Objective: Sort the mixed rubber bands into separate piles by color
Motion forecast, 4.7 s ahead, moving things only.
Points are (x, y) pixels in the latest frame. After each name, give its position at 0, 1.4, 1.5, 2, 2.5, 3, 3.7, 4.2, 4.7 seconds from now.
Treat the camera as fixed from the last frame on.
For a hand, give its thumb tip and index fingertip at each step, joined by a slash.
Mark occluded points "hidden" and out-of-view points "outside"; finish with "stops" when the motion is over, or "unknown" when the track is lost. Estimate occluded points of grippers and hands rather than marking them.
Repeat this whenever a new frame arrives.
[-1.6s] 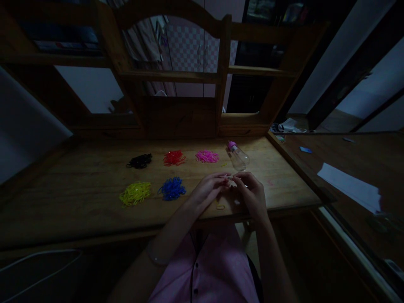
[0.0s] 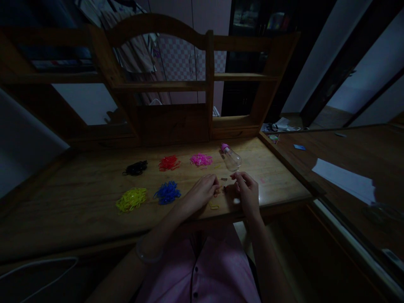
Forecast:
small bunch of pink rubber bands: hidden (203, 196) (204, 195) (195, 175) hidden hidden hidden hidden hidden
yellow rubber band: (215, 207) (215, 207) (215, 207) (215, 207) (215, 207) (215, 207) (215, 207) (205, 196) (195, 185)
left hand: (219, 187)/(220, 189) (199, 190)/(207, 180) (200, 189)/(207, 180) (190, 168)/(196, 164) (203, 159)/(205, 154) (213, 203)/(213, 204) (212, 200)/(214, 201) (207, 200)/(215, 194) (192, 184)/(196, 183)
right hand: (237, 174)/(233, 179) (228, 183)/(227, 178) (222, 184)/(221, 179) (240, 184)/(239, 183) (228, 185)/(221, 181) (226, 176)/(219, 174) (224, 163)/(220, 163) (224, 188)/(217, 185) (227, 188)/(224, 186)

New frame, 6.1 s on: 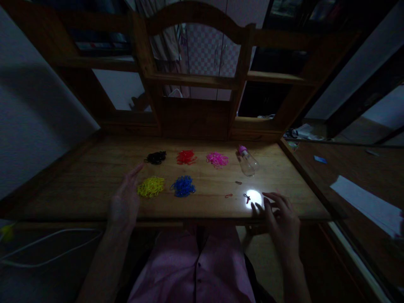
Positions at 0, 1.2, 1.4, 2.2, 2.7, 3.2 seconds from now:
red rubber bands: (229, 195) (230, 194) (219, 189) hidden hidden hidden
small bunch of black rubber bands: (247, 199) (247, 199) (247, 199) (248, 195) (255, 194) (222, 191)
left hand: (134, 174)/(146, 167) (228, 188)/(234, 187) (212, 182)/(224, 180) (216, 169)/(218, 167) (245, 187)/(245, 188) (216, 183)/(224, 181)
right hand: (266, 202)/(264, 195) (239, 194)/(235, 189) (258, 194)/(252, 190) (252, 199)/(250, 196) (259, 195)/(258, 196) (258, 201)/(253, 198)

